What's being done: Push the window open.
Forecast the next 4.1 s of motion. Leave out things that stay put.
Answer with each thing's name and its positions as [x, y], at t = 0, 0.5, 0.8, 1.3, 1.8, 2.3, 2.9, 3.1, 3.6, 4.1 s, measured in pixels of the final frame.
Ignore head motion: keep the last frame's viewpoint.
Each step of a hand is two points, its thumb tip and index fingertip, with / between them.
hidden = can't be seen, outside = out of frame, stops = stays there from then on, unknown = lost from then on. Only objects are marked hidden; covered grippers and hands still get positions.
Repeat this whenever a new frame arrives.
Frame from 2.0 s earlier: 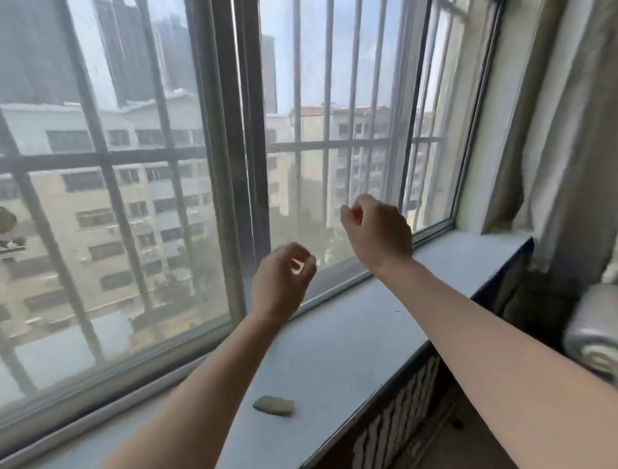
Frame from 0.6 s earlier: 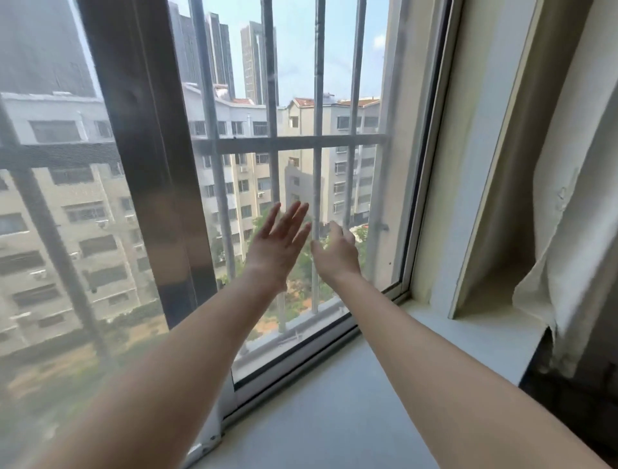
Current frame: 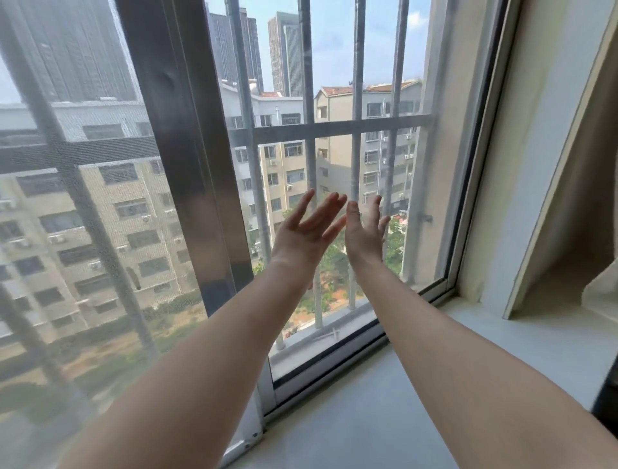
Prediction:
sliding glass window pane: [343, 169] [325, 185] [315, 176] [340, 163] [319, 173] [311, 157] [329, 156] [320, 160] [237, 172] [79, 201]
left hand: [311, 274]/[350, 209] [291, 289]/[329, 213] [334, 281]/[336, 218] [344, 279]/[368, 219] [319, 286]/[337, 233] [342, 254]/[367, 219] [376, 251]/[404, 201] [383, 246]/[403, 199] [307, 271]/[342, 240] [288, 317]/[308, 266]
right hand: [352, 198]/[376, 193] [337, 200]/[361, 197] [353, 203]/[351, 208] [380, 183]/[393, 180] [345, 190]/[370, 188] [387, 187]/[385, 192] [442, 142]/[437, 157] [435, 144]/[426, 160] [372, 160]/[369, 176] [310, 170]/[312, 189]

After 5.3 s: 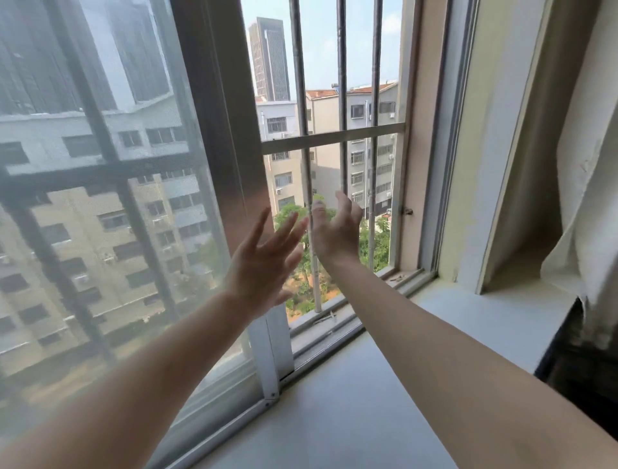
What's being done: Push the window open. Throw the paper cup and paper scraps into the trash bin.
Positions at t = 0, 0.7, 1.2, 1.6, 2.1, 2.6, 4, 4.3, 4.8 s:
left hand: [290, 293]/[298, 243] [345, 290]/[358, 276] outside outside unknown
right hand: [317, 197]/[335, 190] [418, 190]/[417, 198] [279, 355]/[272, 353] outside unknown

